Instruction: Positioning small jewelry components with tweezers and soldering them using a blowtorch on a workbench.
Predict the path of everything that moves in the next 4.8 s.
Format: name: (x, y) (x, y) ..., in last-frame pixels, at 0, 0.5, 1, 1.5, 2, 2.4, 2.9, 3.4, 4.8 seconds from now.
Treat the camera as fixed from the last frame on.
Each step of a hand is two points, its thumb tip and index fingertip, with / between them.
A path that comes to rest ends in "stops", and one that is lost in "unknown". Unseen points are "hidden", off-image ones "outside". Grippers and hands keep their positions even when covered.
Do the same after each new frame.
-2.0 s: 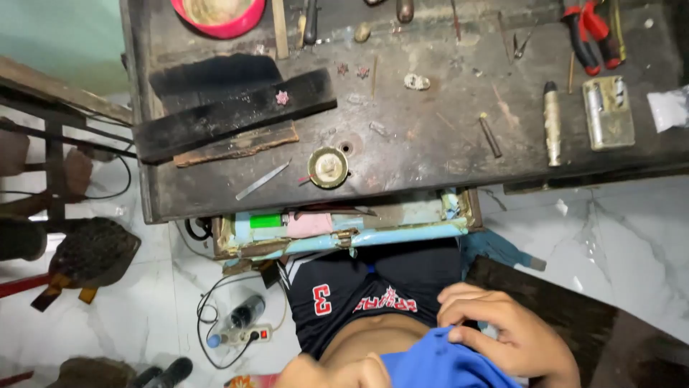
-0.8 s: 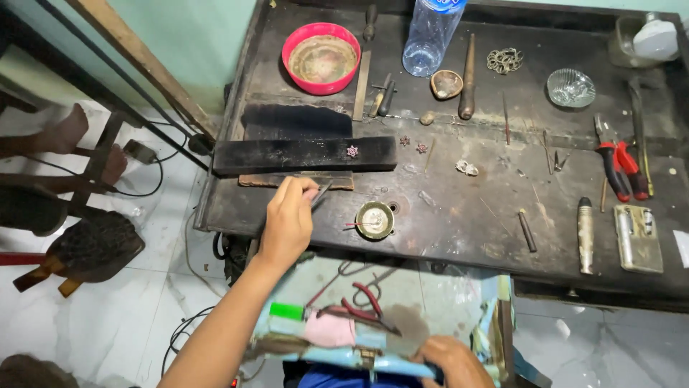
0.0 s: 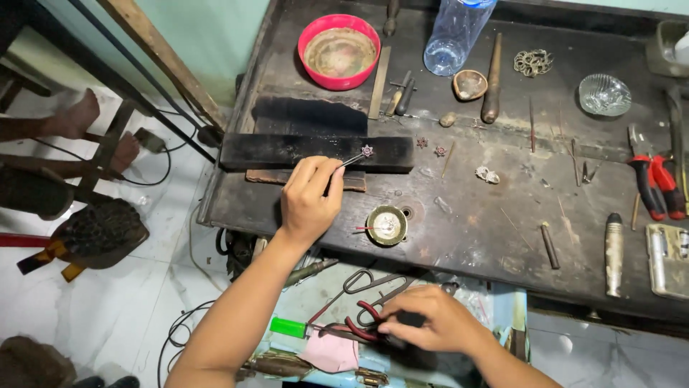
metal tweezers: (347, 163) (348, 164) (349, 166) (349, 166) (337, 172) (323, 172) (314, 170) (322, 166) (351, 169)
small flower-shaped jewelry piece: (367, 151) (363, 152) (365, 152) (362, 152) (365, 159) (353, 153) (348, 152) (348, 152) (365, 157)
left hand: (336, 166)/(339, 164) (338, 168)/(342, 167) (338, 170)/(343, 169) (333, 169)/(341, 174) (335, 172)/(338, 173) (325, 171)/(327, 172) (315, 169)/(316, 169) (317, 169)/(320, 166) (338, 173)/(342, 174)
right hand: (379, 328)/(383, 317) (387, 306)/(392, 306) (386, 307)/(391, 307) (388, 308)/(392, 308) (390, 308)/(393, 308) (388, 307)/(392, 307) (391, 305)/(392, 305) (391, 306)/(394, 305) (397, 306)/(400, 304)

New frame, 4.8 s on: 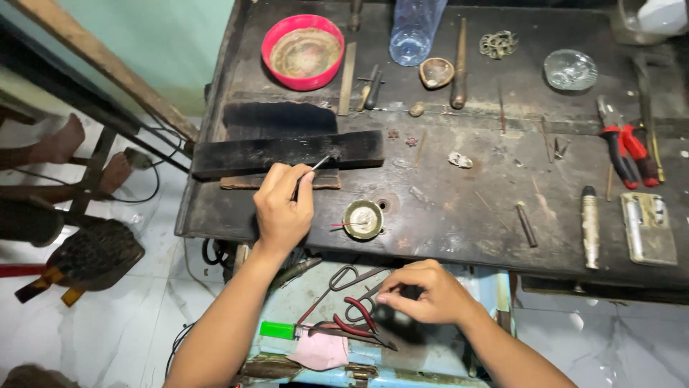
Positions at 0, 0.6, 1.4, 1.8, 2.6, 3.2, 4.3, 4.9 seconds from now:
metal tweezers: (315, 167) (403, 122) (407, 128) (401, 153) (381, 229) (333, 241) (286, 215) (286, 215)
small flower-shaped jewelry piece: (333, 154) (412, 129) stops
small flower-shaped jewelry piece: (411, 141) (411, 141) (411, 141) (415, 140) (406, 237) (415, 252) (413, 265) (406, 272)
left hand: (307, 172)/(311, 173) (391, 120)/(388, 127) (396, 127)/(390, 133) (395, 135)/(393, 142) (370, 234)/(372, 233) (352, 241)/(356, 238) (399, 274)/(399, 259) (394, 282)/(391, 264)
right hand: (378, 298)/(381, 296) (383, 286)/(397, 289) (383, 283)/(395, 285) (383, 284)/(395, 286) (407, 259)/(450, 220) (403, 255)/(415, 245) (416, 280)/(427, 263) (412, 282)/(420, 270)

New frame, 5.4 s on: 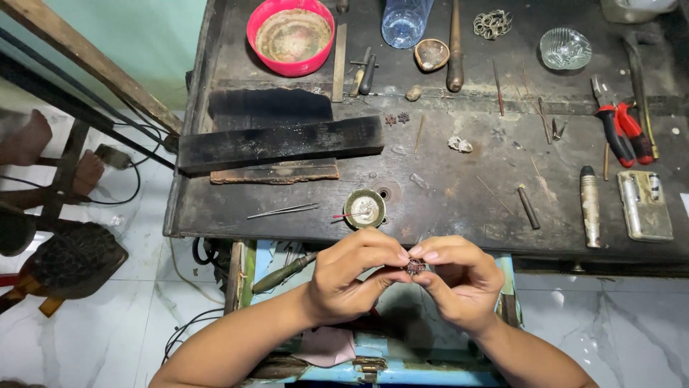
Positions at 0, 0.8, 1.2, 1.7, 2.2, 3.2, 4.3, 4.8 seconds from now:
small flower-shaped jewelry piece: (415, 266) (411, 253) (410, 250) (410, 250) (408, 254) (412, 260) stops
left hand: (407, 277)/(403, 260) (404, 259)/(403, 248) (402, 253)/(401, 246) (400, 250)/(402, 246) (397, 252)/(401, 250) (407, 259)/(403, 257) (407, 264)/(402, 251) (405, 265)/(399, 255)
right hand: (420, 276)/(428, 262) (414, 258)/(421, 251) (414, 253)/(420, 247) (413, 251)/(419, 247) (413, 250)/(417, 251) (418, 261)/(430, 248) (418, 266)/(424, 254) (415, 266)/(424, 259)

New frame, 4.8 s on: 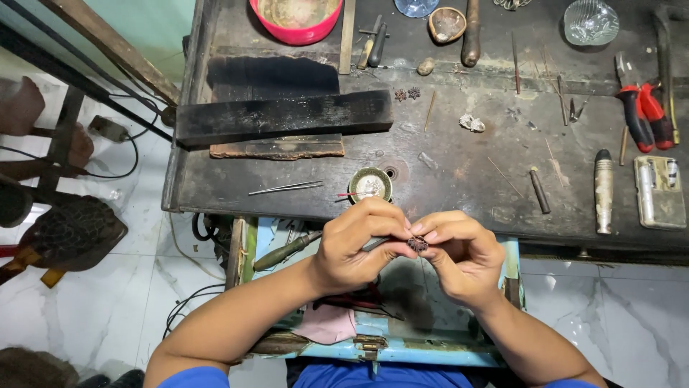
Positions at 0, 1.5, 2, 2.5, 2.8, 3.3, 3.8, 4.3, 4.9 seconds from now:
left hand: (413, 247)/(407, 236) (418, 247)/(412, 249) (418, 246)/(412, 249) (418, 246)/(412, 249) (417, 245)/(411, 250) (417, 246)/(411, 252) (417, 244)/(412, 247) (414, 242)/(408, 231) (416, 245)/(411, 235)
right hand: (421, 248)/(431, 241) (421, 252)/(430, 247) (419, 250)/(427, 247) (420, 249)/(427, 247) (419, 249)/(426, 247) (417, 249)/(426, 248) (422, 247)/(430, 245) (431, 244)/(452, 229) (425, 252)/(434, 231)

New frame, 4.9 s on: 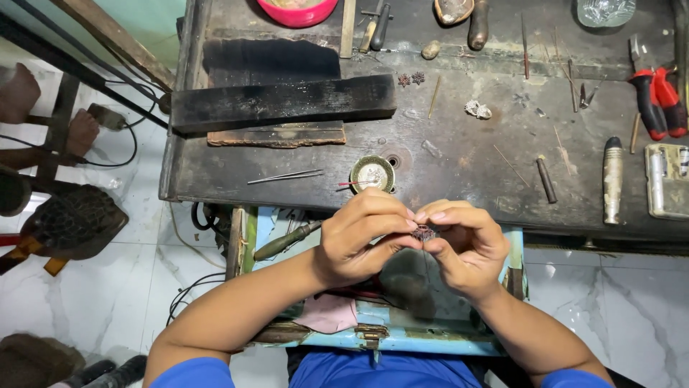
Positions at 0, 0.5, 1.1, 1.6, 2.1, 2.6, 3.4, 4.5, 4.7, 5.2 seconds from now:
left hand: (419, 236)/(414, 226) (417, 233)/(410, 221) (418, 237)/(413, 223) (419, 238)/(413, 230) (419, 240)/(415, 233) (422, 243)/(416, 241) (420, 239)/(414, 241) (417, 238)/(411, 227) (418, 239)/(413, 227) (419, 242)/(415, 232)
right hand: (428, 243)/(437, 221) (432, 236)/(440, 223) (429, 240)/(438, 227) (425, 241)/(436, 232) (423, 243)/(432, 236) (423, 244)/(431, 240) (422, 242)/(430, 240) (429, 244)/(437, 228) (430, 241)/(440, 224) (427, 245)/(434, 233)

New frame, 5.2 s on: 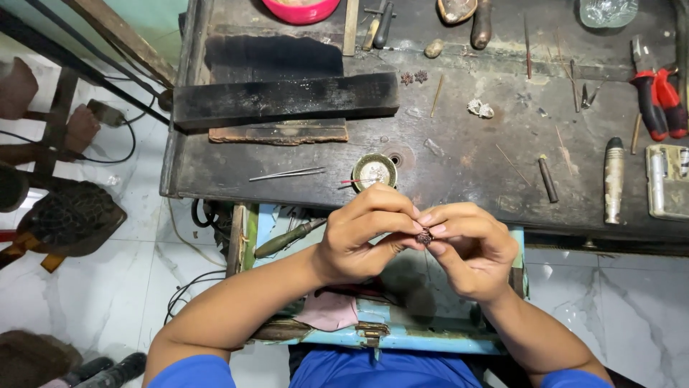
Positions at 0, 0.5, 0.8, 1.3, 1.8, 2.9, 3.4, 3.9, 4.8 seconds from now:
left hand: (423, 240)/(419, 230) (428, 246)/(418, 241) (428, 248)/(419, 248) (428, 245)/(419, 248) (428, 242)/(418, 245) (422, 237)/(416, 223) (421, 234)/(415, 220) (421, 238)/(415, 224) (425, 238)/(418, 238)
right hand: (430, 243)/(437, 232) (430, 243)/(436, 239) (428, 245)/(435, 244) (426, 242)/(434, 244) (427, 240)/(435, 242) (437, 238)/(452, 222) (434, 236)/(442, 222) (433, 240)/(444, 224) (429, 245)/(436, 236)

